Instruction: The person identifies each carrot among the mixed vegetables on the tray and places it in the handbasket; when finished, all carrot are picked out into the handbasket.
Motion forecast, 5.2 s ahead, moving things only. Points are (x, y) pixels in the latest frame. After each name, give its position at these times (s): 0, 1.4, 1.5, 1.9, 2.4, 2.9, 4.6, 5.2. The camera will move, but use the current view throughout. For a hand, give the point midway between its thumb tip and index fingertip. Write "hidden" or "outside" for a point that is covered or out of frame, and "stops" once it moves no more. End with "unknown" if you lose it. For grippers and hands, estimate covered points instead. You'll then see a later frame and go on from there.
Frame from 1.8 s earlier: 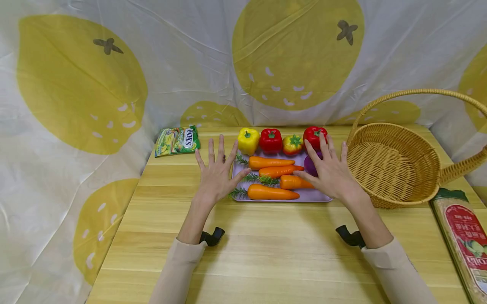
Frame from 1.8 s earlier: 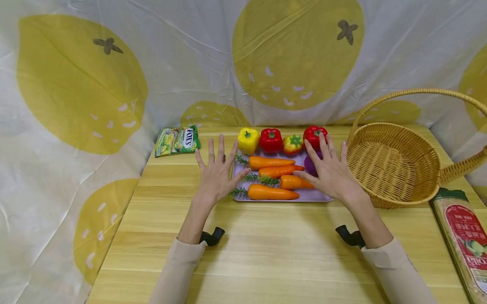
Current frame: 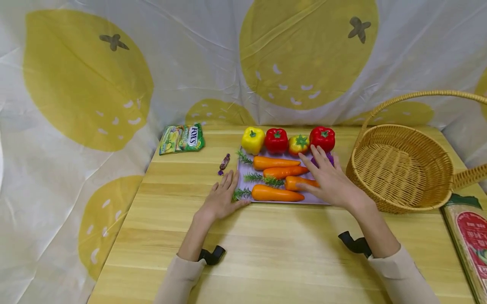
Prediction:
orange carrot with green top: (304, 184) (307, 184) (307, 184) (317, 178) (378, 162) (414, 161) (401, 157) (399, 157)
right hand: (293, 170) (289, 183) (290, 182) (303, 176) (359, 157) (389, 150) (382, 145) (381, 147)

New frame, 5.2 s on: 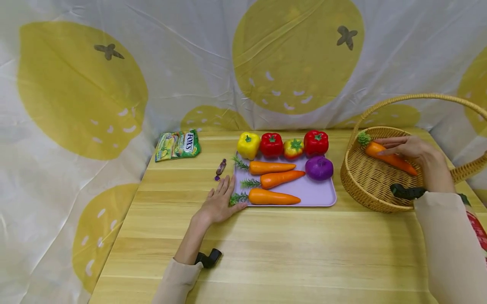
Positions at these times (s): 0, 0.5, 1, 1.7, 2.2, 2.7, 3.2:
right hand: (372, 149) (375, 140) (379, 137) (293, 177) (265, 194) (259, 197) (258, 196)

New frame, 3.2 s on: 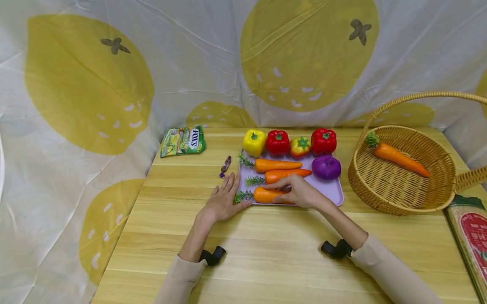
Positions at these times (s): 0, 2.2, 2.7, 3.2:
orange carrot with green top: (277, 196) (408, 155) (405, 157) (403, 159)
right hand: (263, 195) (396, 145) unknown

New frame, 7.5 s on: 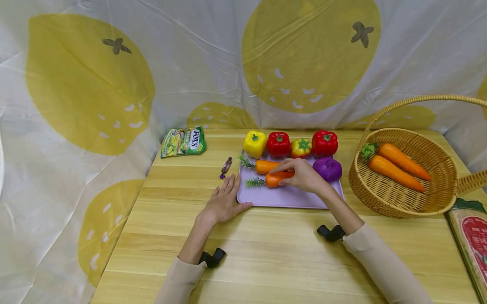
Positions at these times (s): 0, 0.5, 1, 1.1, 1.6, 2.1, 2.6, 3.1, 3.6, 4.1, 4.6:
orange carrot with green top: (286, 178) (286, 182) (289, 184) (293, 186) (316, 187) (354, 174) (406, 162) (426, 151) (430, 145) (405, 162) (397, 170)
right hand: (270, 179) (267, 181) (272, 186) (275, 188) (300, 187) (337, 173) (386, 158) (401, 144) (410, 130) (385, 154) (377, 162)

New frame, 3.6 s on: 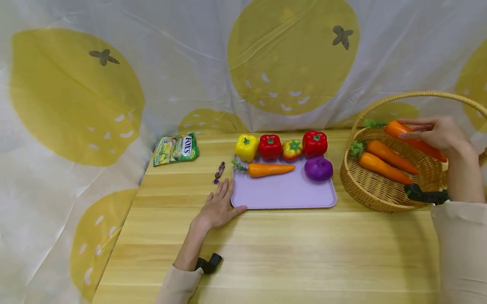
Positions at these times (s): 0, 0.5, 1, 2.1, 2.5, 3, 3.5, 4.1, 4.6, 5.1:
orange carrot with green top: (414, 140) (392, 158) (385, 166) stops
right hand: (394, 127) (373, 151) (366, 159) (369, 153) (338, 154) (278, 167) (261, 172) (258, 170) stops

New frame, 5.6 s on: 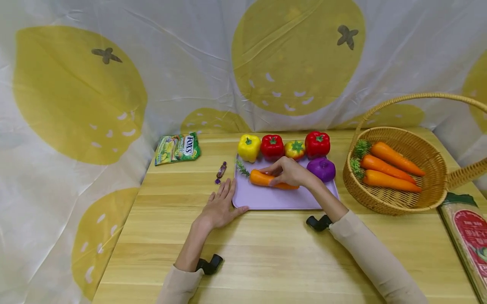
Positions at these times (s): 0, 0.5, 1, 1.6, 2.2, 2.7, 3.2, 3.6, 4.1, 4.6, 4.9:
orange carrot with green top: (272, 181) (277, 185) (289, 181) (344, 166) (410, 154) (424, 149) (409, 152) (398, 155) (397, 159) (393, 165) (393, 167)
right hand: (260, 178) (264, 181) (276, 177) (332, 163) (398, 149) (408, 139) unknown

